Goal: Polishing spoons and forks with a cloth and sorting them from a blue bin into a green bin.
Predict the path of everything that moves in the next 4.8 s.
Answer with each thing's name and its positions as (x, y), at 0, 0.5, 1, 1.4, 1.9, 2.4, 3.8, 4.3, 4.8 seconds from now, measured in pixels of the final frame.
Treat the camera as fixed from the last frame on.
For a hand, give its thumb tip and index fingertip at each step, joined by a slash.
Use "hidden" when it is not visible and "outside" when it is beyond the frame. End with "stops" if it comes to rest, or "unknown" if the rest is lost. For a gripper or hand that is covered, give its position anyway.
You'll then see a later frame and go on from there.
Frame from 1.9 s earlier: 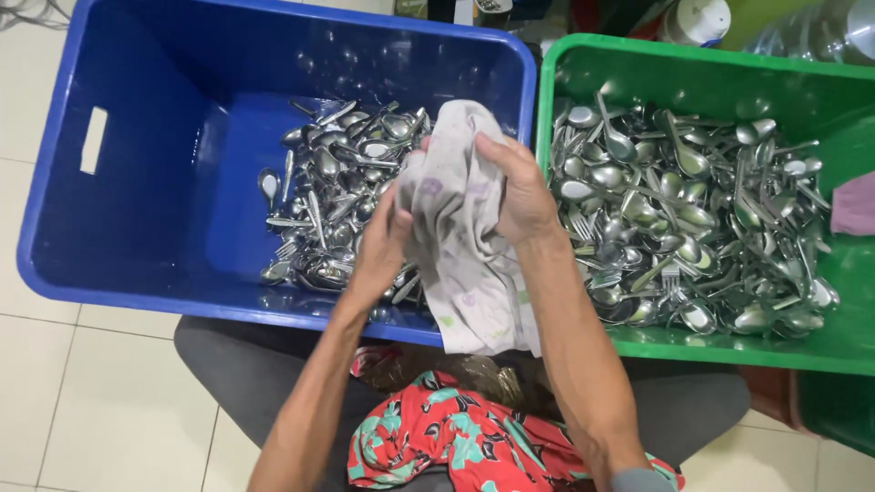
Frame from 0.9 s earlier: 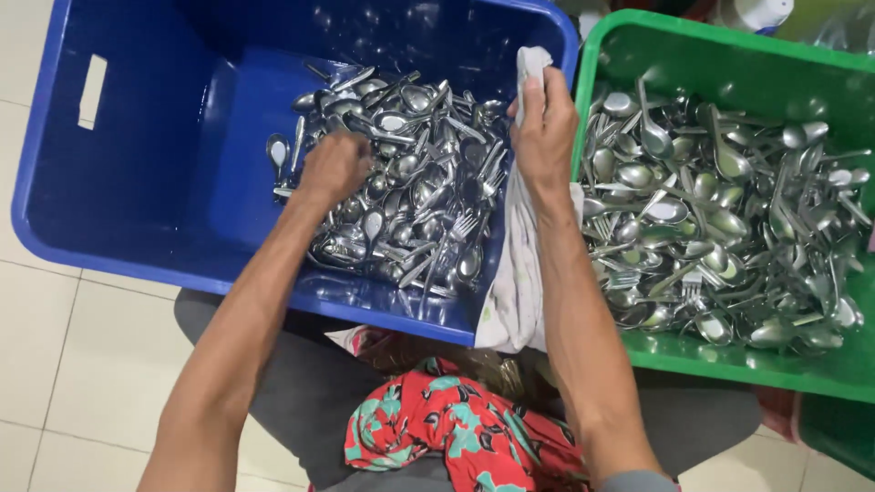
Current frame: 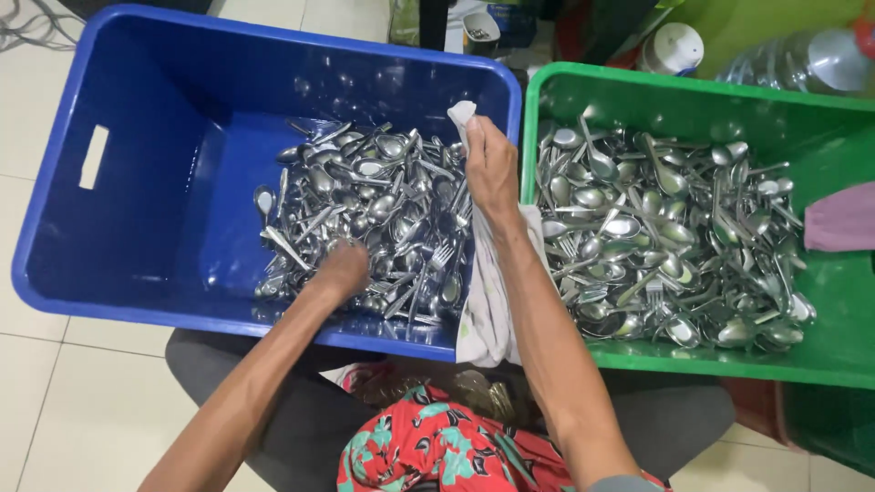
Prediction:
white patterned cloth: (489, 267) (493, 281) (503, 279) (493, 280) (487, 270) (488, 275) (502, 284) (507, 278) (497, 285)
steel fork: hidden (374, 189) (391, 197) (399, 195) (367, 167) (412, 166) (359, 173) (434, 117) (384, 138)
left hand: (362, 278)/(358, 264) (357, 224)/(373, 236) (372, 230)/(381, 245) (376, 230)/(387, 247) (366, 210)/(385, 220) (406, 209)/(422, 222) (339, 145)/(372, 153) (440, 194)/(453, 189) (403, 156)/(432, 149)
right hand: (471, 127)/(456, 136) (419, 160)/(416, 151) (410, 172)/(403, 164) (434, 173)/(424, 164) (444, 157)/(444, 162) (419, 173)/(424, 162) (394, 209)/(398, 227) (447, 161)/(437, 180) (415, 183)/(414, 205)

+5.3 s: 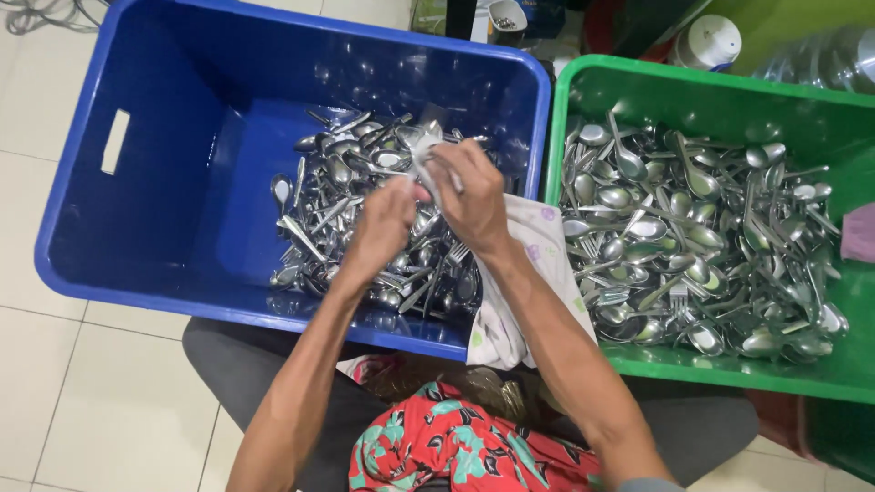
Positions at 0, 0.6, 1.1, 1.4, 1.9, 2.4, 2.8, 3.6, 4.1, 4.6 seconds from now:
white patterned cloth: (517, 273) (510, 272) (501, 265) (503, 269) (522, 268) (509, 270) (512, 274) (506, 271) (499, 261) (498, 267)
steel fork: (421, 164) (410, 194) (399, 168) (432, 170) (511, 141) (436, 163) (375, 176) (380, 164) (400, 207) (405, 200)
left hand: (404, 185)/(428, 198) (399, 212)/(415, 219) (400, 191)/(417, 187) (427, 197)/(442, 202) (474, 226)/(491, 235) (414, 184)/(432, 194) (369, 139)/(407, 148) (376, 177)/(396, 173) (398, 222)/(416, 226) (406, 216)/(425, 221)
right hand: (434, 157)/(432, 155) (435, 158)/(432, 163) (457, 163)/(453, 168) (434, 183)/(437, 164) (503, 150)/(489, 149) (443, 174)/(437, 194) (411, 204)/(412, 219) (447, 167)/(437, 170) (470, 143)/(461, 146) (476, 153)/(473, 154)

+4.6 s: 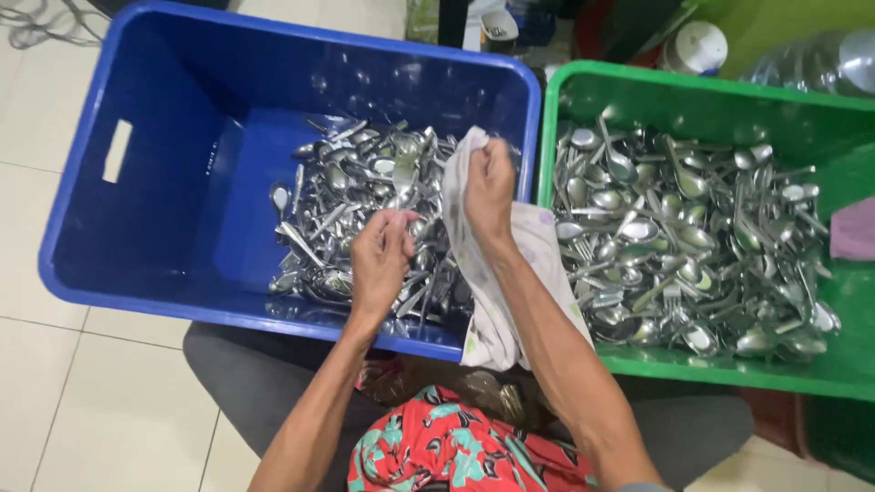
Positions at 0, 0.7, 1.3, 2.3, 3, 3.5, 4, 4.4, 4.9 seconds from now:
white patterned cloth: (495, 267) (515, 280) (496, 273) (506, 257) (498, 241) (496, 235) (500, 251) (494, 255) (511, 250)
steel fork: (402, 202) (350, 188) hidden hidden hidden hidden hidden hidden hidden
steel tablespoon: hidden hidden hidden hidden hidden hidden hidden (351, 186) (375, 177)
left hand: (403, 218)/(422, 222) (304, 165)/(321, 183) (477, 124)/(479, 72) (474, 232)/(468, 183) (360, 198)/(363, 193) (347, 190)/(341, 195) (352, 197)/(349, 188) (352, 199)/(352, 209) (337, 192)/(346, 200)
right hand: (472, 155)/(468, 156) (401, 229)/(412, 246) (439, 182)/(426, 181) (489, 212)/(483, 201) (495, 108)/(482, 121) (483, 118)/(465, 134) (469, 138)/(469, 131) (451, 146)/(447, 128) (402, 173)/(397, 150)

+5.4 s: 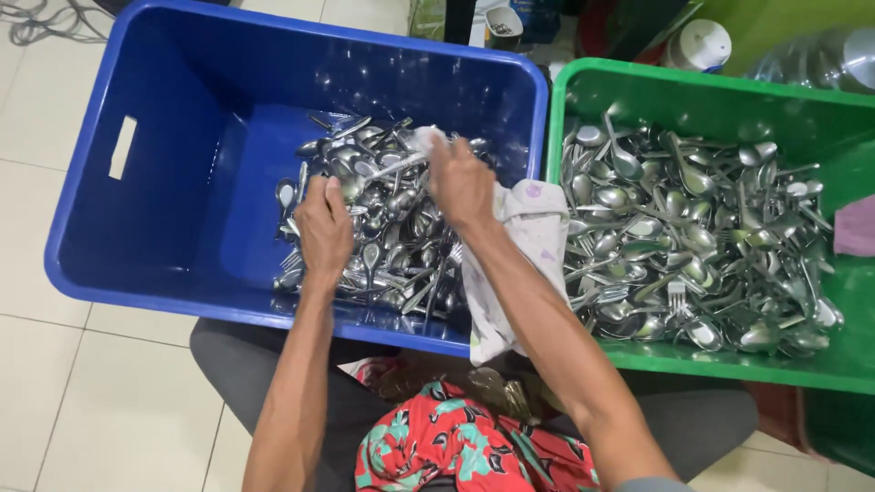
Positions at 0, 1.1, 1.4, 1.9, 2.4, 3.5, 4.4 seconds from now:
white patterned cloth: (509, 253) (497, 261) (495, 260) (491, 259) (501, 265) (494, 269) (501, 258)
steel tablespoon: (383, 171) (395, 203) (385, 204) (450, 103) (393, 166) (426, 200) (423, 184)
left hand: (328, 185)/(341, 196) (363, 187)/(364, 205) (351, 187)/(354, 205) (474, 228)/(457, 205) (410, 166)/(427, 161) (411, 201)/(431, 216) (411, 203)/(424, 219)
right hand: (430, 156)/(429, 139) (412, 212)/(419, 220) (422, 217)/(433, 225) (463, 142)/(455, 154) (417, 186)/(416, 186) (437, 165)/(445, 170) (436, 157)/(429, 156)

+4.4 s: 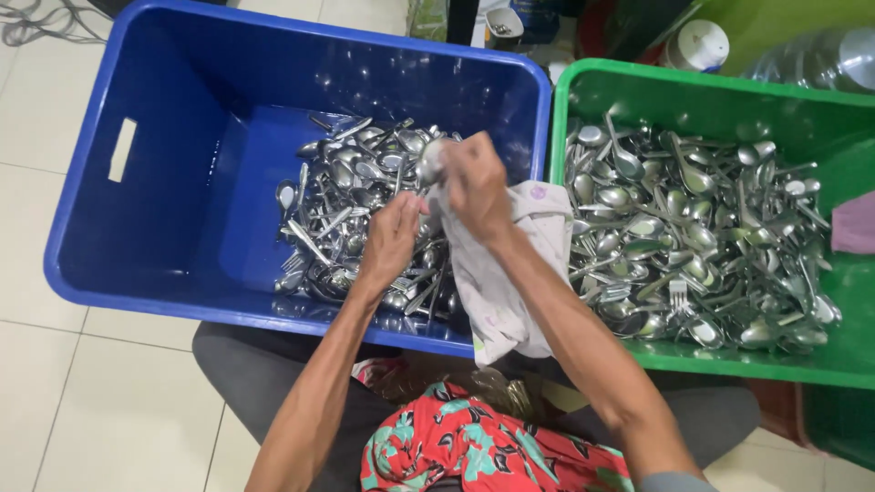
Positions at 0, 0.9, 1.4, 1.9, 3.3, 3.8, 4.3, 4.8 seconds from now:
steel tablespoon: (425, 186) (421, 196) (423, 191) (434, 189) (405, 168) (401, 171) (427, 171) (440, 169)
left hand: (413, 205)/(426, 220) (410, 205)/(427, 221) (416, 206)/(425, 215) (433, 206)/(444, 222) (384, 148)/(395, 163) (389, 152)/(413, 178) (417, 164)/(428, 199) (443, 184)/(455, 167)
right hand: (439, 158)/(432, 158) (451, 141)/(454, 146) (430, 162)/(437, 164) (423, 173)/(428, 166) (412, 202)/(416, 203) (456, 155)/(453, 155) (471, 144)/(468, 135) (478, 146)/(471, 143)

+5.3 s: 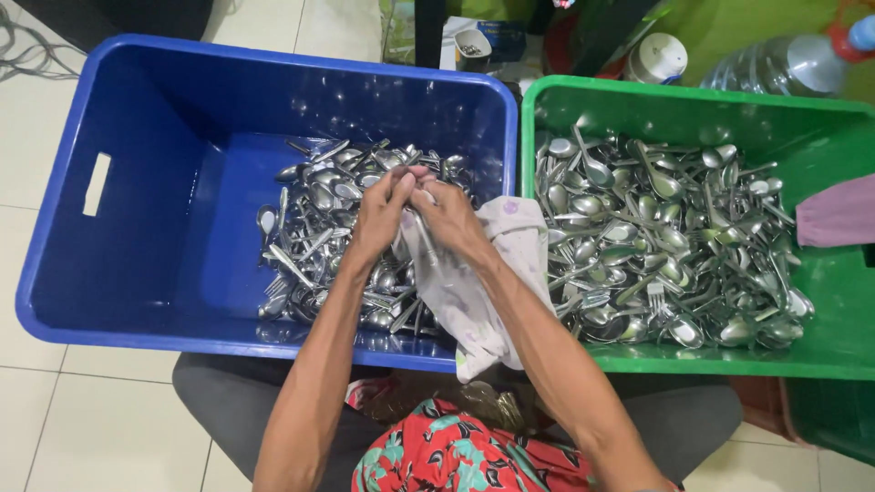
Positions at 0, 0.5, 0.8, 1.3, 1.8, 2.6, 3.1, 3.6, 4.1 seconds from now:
white patterned cloth: (472, 280) (470, 280) (472, 282) (473, 284) (484, 287) (467, 257) (458, 267) (462, 285) (467, 276)
steel tablespoon: (407, 175) (381, 192) (285, 188) (482, 176) (652, 165) stops
steel soup spoon: hidden hidden hidden hidden hidden (375, 168) (380, 177) (376, 187) (364, 178)
left hand: (413, 178)/(424, 176) (355, 166)/(368, 159) (272, 181)/(269, 176) (463, 117)/(462, 90) (432, 169)/(439, 158) (358, 201)/(366, 223) (391, 189)/(405, 209) (403, 220)/(399, 226) (401, 206)/(390, 213)
right hand: (407, 201)/(414, 214) (399, 210)/(389, 209) (401, 230)/(408, 230) (403, 252)/(420, 245) (403, 257)/(412, 250) (441, 178)/(443, 163) (445, 190)/(436, 172) (433, 221)/(422, 211) (437, 213)/(430, 186)

